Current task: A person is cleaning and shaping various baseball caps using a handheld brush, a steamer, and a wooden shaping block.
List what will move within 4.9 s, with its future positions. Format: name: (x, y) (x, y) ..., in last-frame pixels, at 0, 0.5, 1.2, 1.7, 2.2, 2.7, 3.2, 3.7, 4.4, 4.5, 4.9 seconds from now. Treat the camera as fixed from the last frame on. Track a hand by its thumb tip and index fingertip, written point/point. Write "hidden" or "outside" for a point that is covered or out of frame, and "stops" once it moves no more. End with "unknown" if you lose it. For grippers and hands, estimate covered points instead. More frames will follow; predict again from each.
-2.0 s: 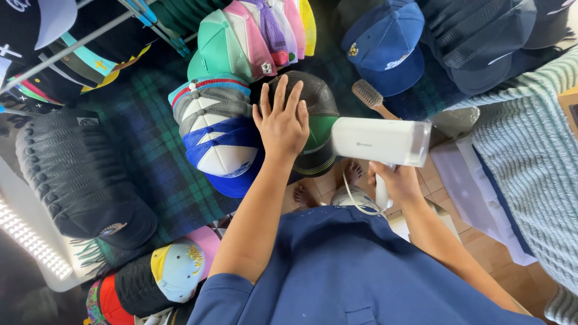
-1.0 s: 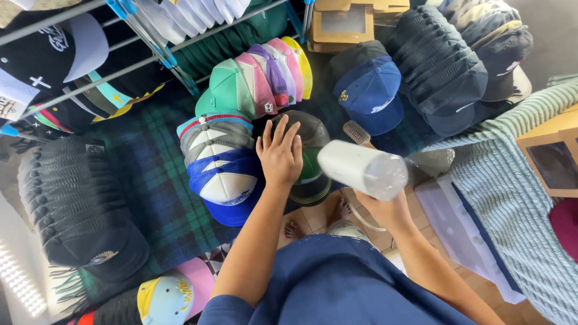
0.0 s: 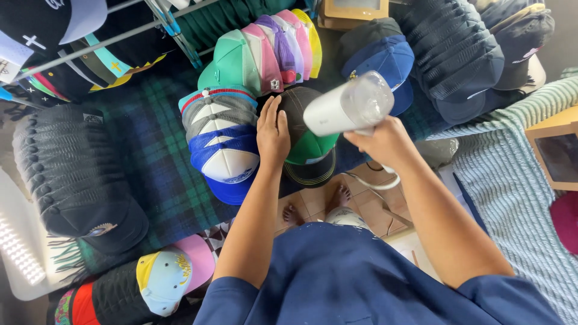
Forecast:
white handheld steamer: (350, 108) (303, 73) (380, 125) (364, 174) (377, 164) (384, 125) (353, 80) (335, 86) (339, 95) stops
wooden handled brush: (368, 120) (368, 120) (368, 120) (368, 120) (368, 120) (368, 120) (368, 120) (368, 120) (379, 128) stops
left hand: (279, 112)/(279, 97) (277, 113)/(269, 99) (277, 112)/(270, 98) (278, 113)/(271, 98) (277, 114)/(270, 99) (278, 113)/(271, 101) (287, 119)/(274, 107) (286, 121)/(275, 107) (287, 121)/(276, 107) stops
right hand: (345, 134)/(356, 132) (310, 95)/(319, 84) (371, 143)/(374, 151) (356, 188)/(360, 199) (366, 178)/(370, 176) (376, 140)/(378, 142) (345, 98)/(346, 102) (327, 105)/(326, 109) (381, 127)/(384, 127) (379, 138)/(384, 135) (380, 135)/(380, 131)

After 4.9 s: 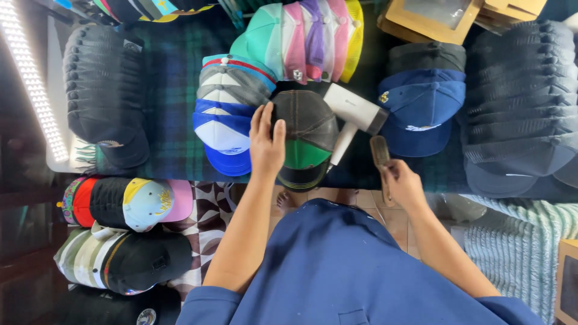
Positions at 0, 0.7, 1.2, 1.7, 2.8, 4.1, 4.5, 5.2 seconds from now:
green and black mesh cap: (303, 138) (303, 138) (303, 138) (302, 138) (304, 139) (295, 143) (298, 140) (289, 135)
left hand: (281, 122)/(271, 102) (282, 125)/(269, 103) (281, 126)/(267, 101) (270, 153)/(276, 154) (273, 153)/(289, 157) (287, 114)/(290, 96) (296, 99)/(296, 90) (300, 94)/(300, 89)
right hand: (383, 169)/(387, 165) (144, 268)/(152, 261) (252, 175)/(239, 193) (326, 156)/(324, 157) (327, 157)/(321, 154) (316, 109)/(310, 93) (311, 102)/(315, 90) (281, 138)/(297, 91)

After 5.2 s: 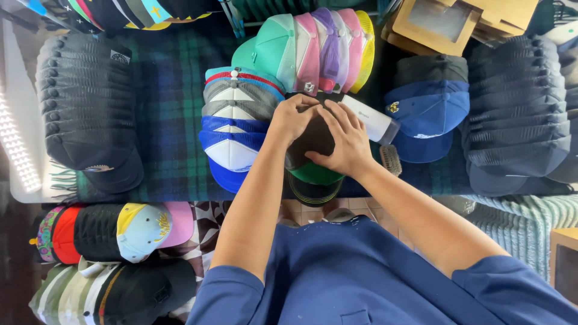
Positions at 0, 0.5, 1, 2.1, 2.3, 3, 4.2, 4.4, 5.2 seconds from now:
left hand: (320, 108)/(318, 103) (320, 103)/(319, 104) (313, 97)/(315, 97) (275, 134)/(283, 118) (275, 156)/(278, 149) (284, 169)/(300, 175) unknown
right hand: (305, 155)/(321, 106) (321, 130)/(323, 103) (331, 115)/(325, 100) (351, 113)/(335, 107) (361, 140)/(361, 132) (352, 168)/(338, 168) unknown

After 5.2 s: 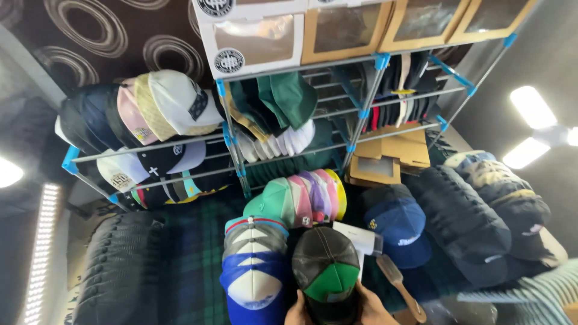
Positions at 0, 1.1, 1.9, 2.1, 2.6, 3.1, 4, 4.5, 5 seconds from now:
right hand: (353, 289)/(338, 291) (355, 275)/(344, 275) (359, 270)/(351, 274) (361, 244)/(354, 239) (334, 235)/(330, 223) (340, 229)/(331, 225) (343, 226)/(333, 225) (357, 249)/(351, 235) (362, 290)/(355, 281)

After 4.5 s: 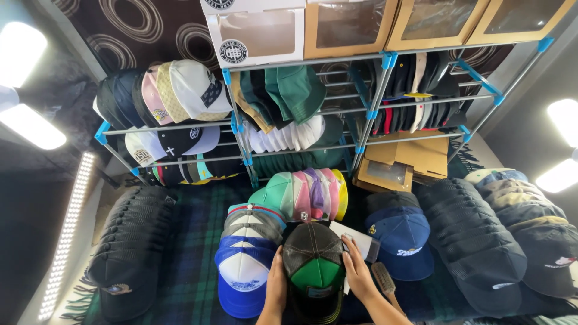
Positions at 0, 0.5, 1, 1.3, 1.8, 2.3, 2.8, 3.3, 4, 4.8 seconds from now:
left hand: (278, 256)/(283, 247) (291, 295)/(288, 293) (290, 291)/(292, 293) (287, 290)/(294, 290) (287, 289)/(294, 290) (285, 290)/(291, 291) (285, 290)/(290, 291) (285, 291)/(290, 292) (286, 290)/(291, 291) (275, 256)/(283, 259)
right hand: (345, 253)/(343, 238) (348, 296)/(343, 286) (343, 289)/(340, 279) (342, 290)/(339, 279) (342, 290)/(338, 279) (342, 290)/(337, 281) (342, 290)/(337, 281) (341, 291)/(337, 281) (341, 292)/(337, 285) (342, 257)/(340, 257)

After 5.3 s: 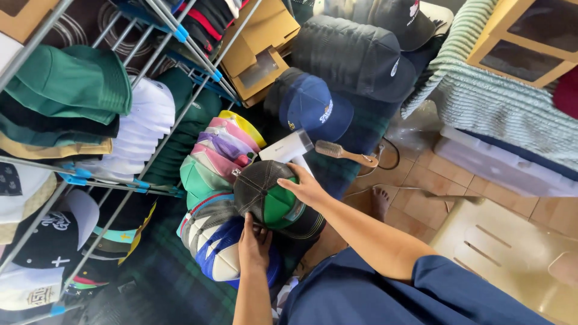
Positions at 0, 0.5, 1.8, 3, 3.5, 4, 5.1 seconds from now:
green and black mesh cap: (275, 199) (277, 200) (260, 166) (237, 172) (238, 173) (249, 187) (282, 188)
left hand: (246, 215)/(255, 221) (245, 224)/(253, 217) (273, 216)/(264, 208) (214, 229)/(206, 216) (215, 230)/(207, 217) (218, 228)/(211, 219) (253, 201)/(251, 192)
right hand: (278, 179)/(285, 164) (277, 170)/(280, 168) (288, 116)/(278, 126) (247, 105)/(223, 102) (254, 101)/(229, 102) (270, 163)/(247, 167) (297, 188)/(272, 181)

